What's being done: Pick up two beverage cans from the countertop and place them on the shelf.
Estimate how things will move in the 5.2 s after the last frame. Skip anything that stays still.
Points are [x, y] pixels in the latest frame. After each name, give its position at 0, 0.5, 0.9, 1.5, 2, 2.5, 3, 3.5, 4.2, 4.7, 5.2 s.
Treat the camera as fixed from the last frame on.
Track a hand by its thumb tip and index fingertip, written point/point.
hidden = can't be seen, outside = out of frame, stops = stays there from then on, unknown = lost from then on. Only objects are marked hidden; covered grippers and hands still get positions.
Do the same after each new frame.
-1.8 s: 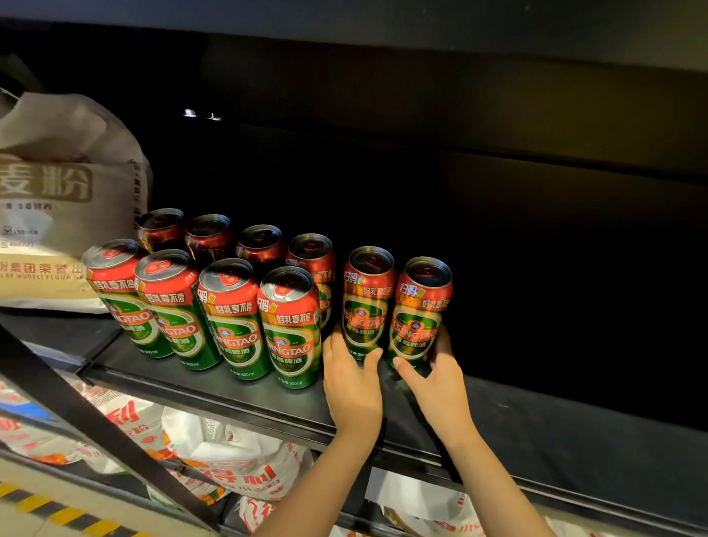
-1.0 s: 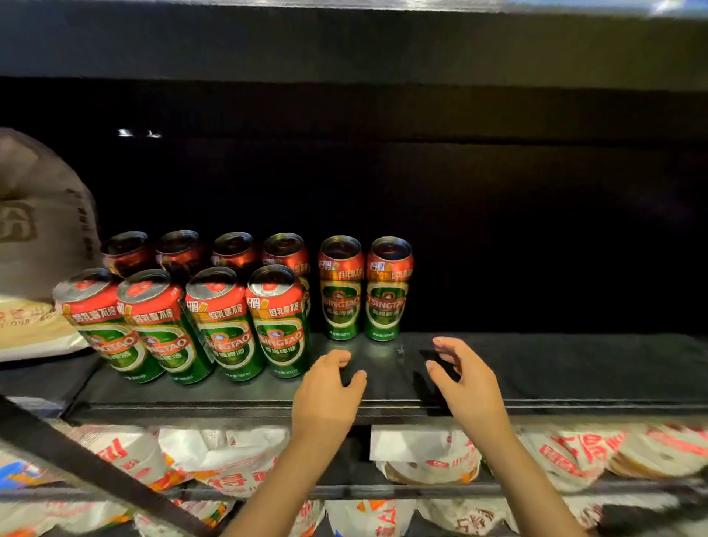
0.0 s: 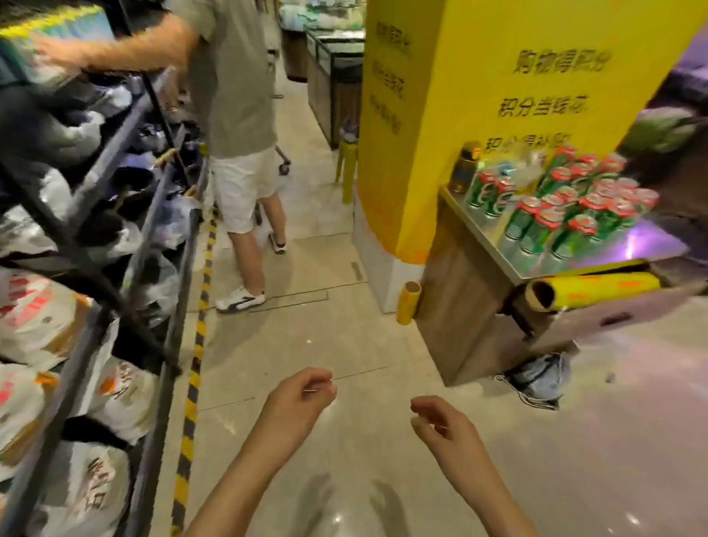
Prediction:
tall green and red beer can: [560, 161] [560, 161] [560, 161] [560, 161] [560, 161] [561, 160] [574, 145] [616, 91] [569, 173] [600, 428] outside
tall green and red beer can: [606, 172] [606, 172] [606, 172] [606, 172] [606, 172] [605, 170] [625, 151] [661, 99] [594, 157] [549, 307] [349, 361]
left hand: [334, 387]/[338, 375] [559, 342]/[560, 336] [569, 244]/[574, 240] [604, 170]/[604, 167] [578, 155]/[564, 148] [575, 162]/[558, 148] [588, 145]/[575, 131] [635, 85]/[612, 71] [587, 142]/[553, 141] [614, 357]/[561, 400] [354, 484]/outside
right hand: [410, 423]/[405, 411] [634, 393]/[630, 382] [655, 270]/[651, 261] [646, 191]/[646, 183] [619, 160]/[625, 147] [596, 165]/[614, 157] [615, 148]/[631, 135] [662, 90]/[664, 80] [603, 140]/[571, 133] [576, 299]/[503, 283] [329, 390]/[285, 344]

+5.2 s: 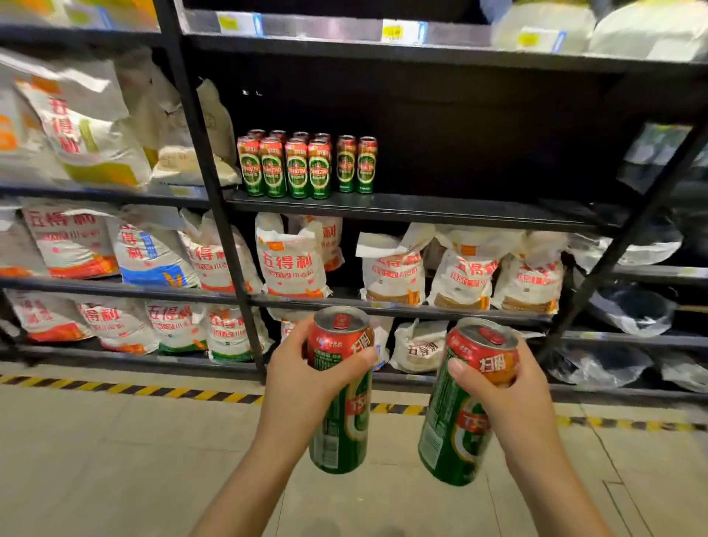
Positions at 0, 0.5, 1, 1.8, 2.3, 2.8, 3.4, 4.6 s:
tall green and red beer can: [340, 390] [313, 255] [305, 182] [343, 157] [348, 159] [349, 159] [348, 173] [345, 174]
tall green and red beer can: [467, 401] [390, 248] [359, 186] [371, 164] [369, 163] [369, 164] [370, 168] [370, 172]
left hand: [373, 355]/[347, 322] [327, 234]/[309, 219] [319, 173]/[310, 161] [357, 150]/[343, 136] [361, 153]/[347, 143] [361, 157]/[349, 148] [359, 189]/[336, 177] [343, 193]/[333, 180]
right hand: [436, 361]/[471, 330] [374, 235]/[389, 215] [352, 182]/[364, 167] [362, 160]/[376, 145] [360, 161]/[372, 150] [358, 167]/[372, 155] [369, 181]/[375, 173] [364, 194]/[372, 178]

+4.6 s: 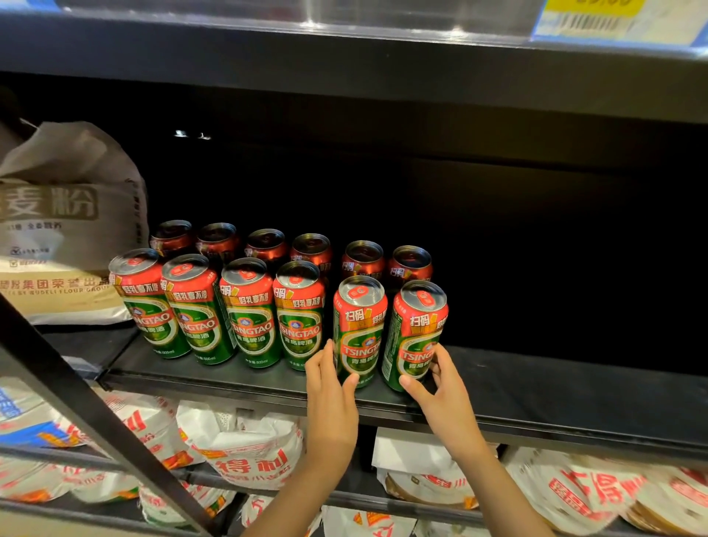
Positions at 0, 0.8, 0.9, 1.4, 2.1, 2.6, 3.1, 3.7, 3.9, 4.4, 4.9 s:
left hand: [351, 371]/[331, 337] [364, 373]/[330, 343] [362, 371]/[333, 342] [354, 367]/[335, 337] [356, 365]/[331, 339] [341, 390]/[333, 357] outside unknown
right hand: [398, 376]/[417, 340] [388, 382]/[411, 341] [388, 382]/[411, 341] [385, 379]/[411, 339] [380, 374]/[406, 336] [407, 401]/[430, 368] outside unknown

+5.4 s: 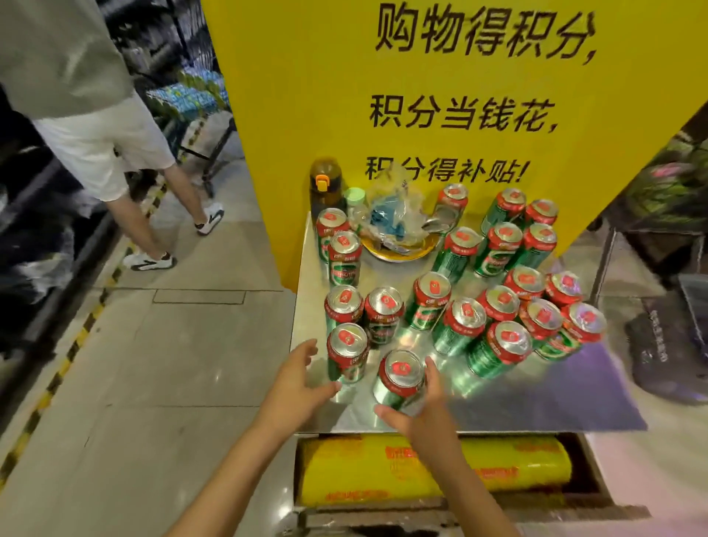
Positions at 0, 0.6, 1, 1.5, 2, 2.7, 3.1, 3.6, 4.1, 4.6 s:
short green and red beer can: [347, 353] [347, 358] [305, 385] outside outside hidden hidden hidden hidden outside
short green and red beer can: [398, 380] [403, 376] [387, 381] [90, 530] outside outside outside outside outside outside
left hand: [341, 386]/[320, 340] [374, 369]/[343, 333] [330, 386]/[294, 361] outside unknown
right hand: [369, 416]/[408, 360] [375, 401]/[400, 356] [367, 407]/[379, 366] outside/[67, 504] outside outside unknown

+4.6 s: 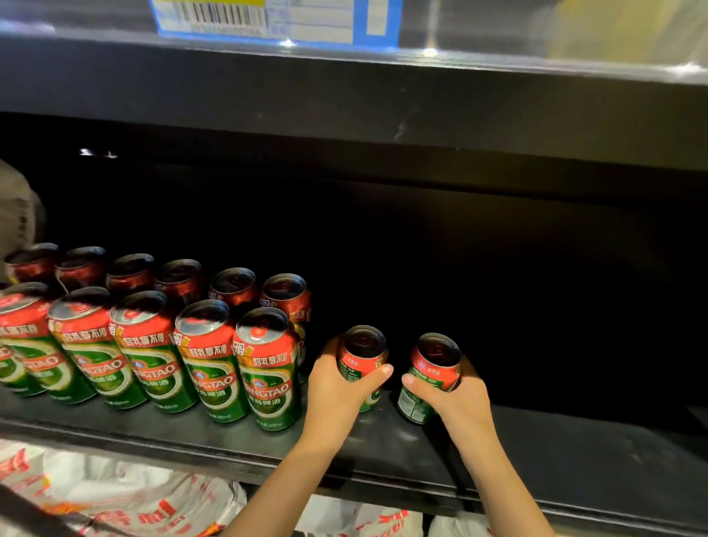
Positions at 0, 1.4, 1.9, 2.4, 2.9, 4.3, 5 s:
short green and red beer can: [361, 367] [359, 359] [359, 360] [357, 357] [355, 357] [339, 352] [340, 353]
short green and red beer can: [429, 378] [415, 365] [413, 366] [409, 365] [403, 365] [389, 358] [388, 359]
left hand: [392, 373]/[369, 344] [376, 389]/[346, 371] [379, 391]/[339, 369] [381, 386]/[335, 371] [370, 386]/[346, 376] [352, 382]/[320, 366] [351, 397]/[315, 363]
right hand: [401, 386]/[419, 360] [397, 400]/[419, 365] [395, 402]/[419, 364] [389, 403]/[411, 367] [380, 400]/[407, 367] [372, 396]/[397, 363] [370, 401]/[398, 362]

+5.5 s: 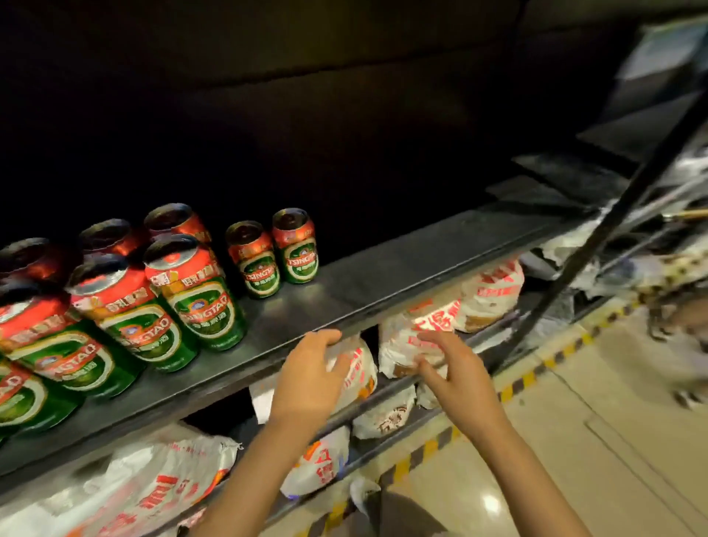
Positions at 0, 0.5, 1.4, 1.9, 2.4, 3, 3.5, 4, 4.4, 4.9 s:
left hand: [345, 348]/[340, 327] outside unknown
right hand: [416, 354]/[413, 332] outside unknown

